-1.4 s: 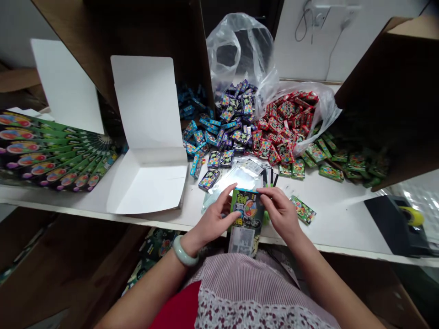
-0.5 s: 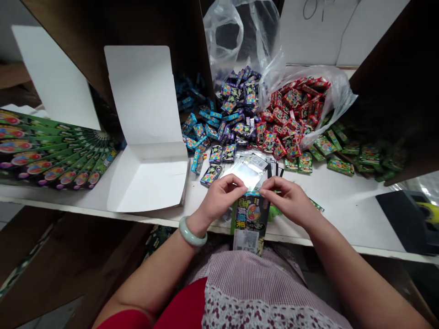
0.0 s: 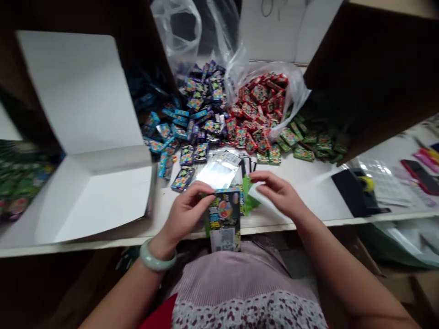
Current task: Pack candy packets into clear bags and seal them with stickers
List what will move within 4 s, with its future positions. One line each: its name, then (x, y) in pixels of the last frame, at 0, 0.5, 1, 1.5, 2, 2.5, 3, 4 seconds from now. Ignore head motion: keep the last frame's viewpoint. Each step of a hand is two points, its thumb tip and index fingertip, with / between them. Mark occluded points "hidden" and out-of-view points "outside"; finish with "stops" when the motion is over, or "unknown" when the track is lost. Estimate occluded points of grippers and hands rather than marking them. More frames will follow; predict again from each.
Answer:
clear candy bag with printed card: (225, 221) (240, 217) (232, 222) (208, 226) (178, 241) (111, 185) (95, 189) (95, 189)
left hand: (215, 198)/(215, 196) (214, 193)/(214, 191) (217, 194)/(217, 191) (220, 193)/(217, 193) (197, 220)/(199, 206) (123, 186)/(128, 173) (176, 201)/(172, 190) (197, 184)/(201, 179)
right hand: (261, 185)/(255, 180) (281, 178)/(281, 182) (260, 183)/(262, 184) (223, 189)/(227, 190) (220, 180)/(221, 177) unknown

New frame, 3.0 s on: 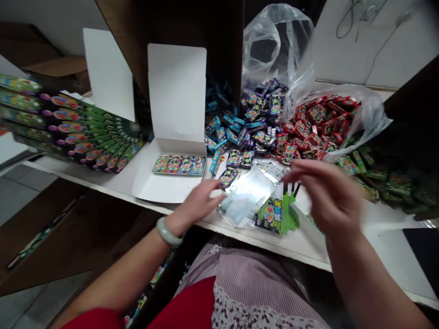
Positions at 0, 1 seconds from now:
left hand: (220, 193)/(218, 182) (251, 183)/(251, 180)
right hand: (276, 184)/(269, 174) (283, 174)/(279, 175)

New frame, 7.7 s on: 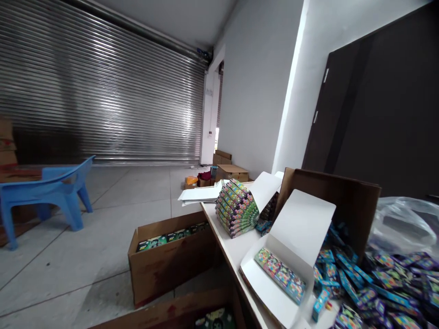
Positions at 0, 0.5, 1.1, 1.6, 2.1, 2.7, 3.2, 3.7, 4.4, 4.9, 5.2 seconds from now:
left hand: (367, 317)/(347, 282) outside outside outside outside outside outside unknown

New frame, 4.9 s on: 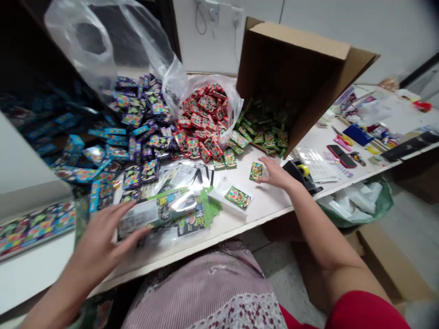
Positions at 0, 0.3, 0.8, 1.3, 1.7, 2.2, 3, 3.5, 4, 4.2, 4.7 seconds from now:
clear candy bag with printed card: (156, 213) (172, 208) (151, 218) (160, 224) (162, 220) (164, 220) (147, 217) (144, 218) (133, 218) (145, 214) (154, 220)
green candy packet: (256, 171) (256, 168) (191, 204) (196, 206) (194, 204) (185, 209) hidden hidden hidden hidden hidden
red candy packet: hidden hidden hidden hidden hidden hidden hidden (217, 152) (192, 181) (193, 179) (180, 205)
left hand: (147, 224)/(142, 204) (167, 225)/(162, 192) (151, 243)/(136, 201) (156, 251)/(149, 208) (158, 249)/(147, 206) (162, 250)/(147, 208) (152, 236)/(135, 203) (145, 236)/(126, 204) (139, 237)/(116, 205) (144, 237)/(123, 204) (150, 247)/(135, 206)
right hand: (258, 180)/(260, 162) (250, 177)/(251, 158) (196, 221)/(173, 198) (202, 212)/(181, 199) (199, 218)/(182, 200) (187, 224)/(182, 201) (208, 156)/(211, 150) (216, 149)/(220, 149) (205, 181)/(195, 178) (197, 189)/(191, 169) (194, 215)/(163, 202)

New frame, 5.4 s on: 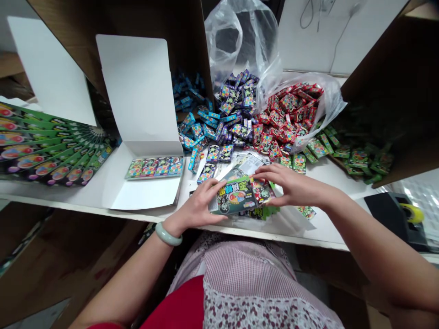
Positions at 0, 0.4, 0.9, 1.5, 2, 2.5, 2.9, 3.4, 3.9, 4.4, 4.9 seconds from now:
clear candy bag with printed card: (235, 196) (231, 189) (237, 194) (221, 190) (209, 184) (220, 185) (224, 186) (224, 184) (209, 199) (205, 191) (214, 177)
red candy packet: (262, 190) (266, 174) (262, 190) hidden hidden hidden hidden hidden hidden hidden hidden
purple candy packet: (226, 153) (226, 153) (226, 153) (226, 153) (223, 150) (250, 166) (252, 173) (241, 173) hidden hidden hidden
blue candy packet: (194, 161) (194, 161) (194, 161) (194, 161) (194, 161) (194, 161) (194, 161) (194, 161) (193, 163) (232, 156) (266, 175)
left hand: (225, 216)/(229, 181) (225, 209)/(224, 174) (230, 215)/(230, 178) (216, 214)/(208, 176) (209, 209)/(198, 174) (216, 205)/(207, 172) (218, 206)/(211, 173) (221, 206)/(212, 172) (206, 231)/(196, 184) (205, 216)/(194, 179) (217, 198)/(204, 167)
right hand: (265, 203)/(249, 182) (266, 188)/(258, 165) (263, 206)/(251, 179) (231, 153)/(233, 153) (226, 152)/(229, 140) (254, 170)/(255, 155) (257, 174)/(256, 161) (245, 179)/(242, 174) (201, 165)/(191, 159) (233, 157)/(232, 150) (266, 169)/(258, 167)

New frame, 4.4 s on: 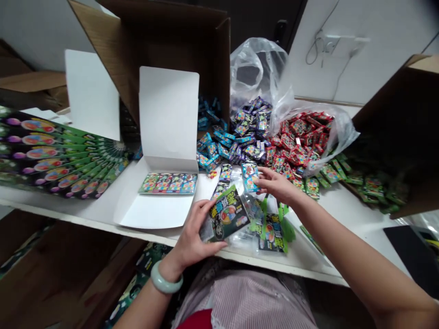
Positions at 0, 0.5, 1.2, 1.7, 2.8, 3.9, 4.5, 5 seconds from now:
clear candy bag with printed card: (227, 214) (236, 200) (239, 205) (256, 221) (263, 246) (264, 255) (265, 246) (265, 244)
blue candy packet: (250, 177) (284, 198) (274, 183) (285, 214) hidden hidden hidden hidden
left hand: (226, 242)/(217, 201) (237, 222)/(227, 189) (240, 227)/(231, 192) (246, 246)/(247, 205) (252, 228)/(248, 208) (257, 225)/(256, 224) (249, 218)/(248, 214) (253, 216)/(251, 213)
right hand: (254, 179)/(251, 171) (286, 193)/(278, 190) (270, 197)/(269, 174) (297, 228)/(274, 208) (275, 223)/(275, 214) (277, 228)/(274, 224) (319, 201)/(319, 202) (319, 207)/(320, 211)

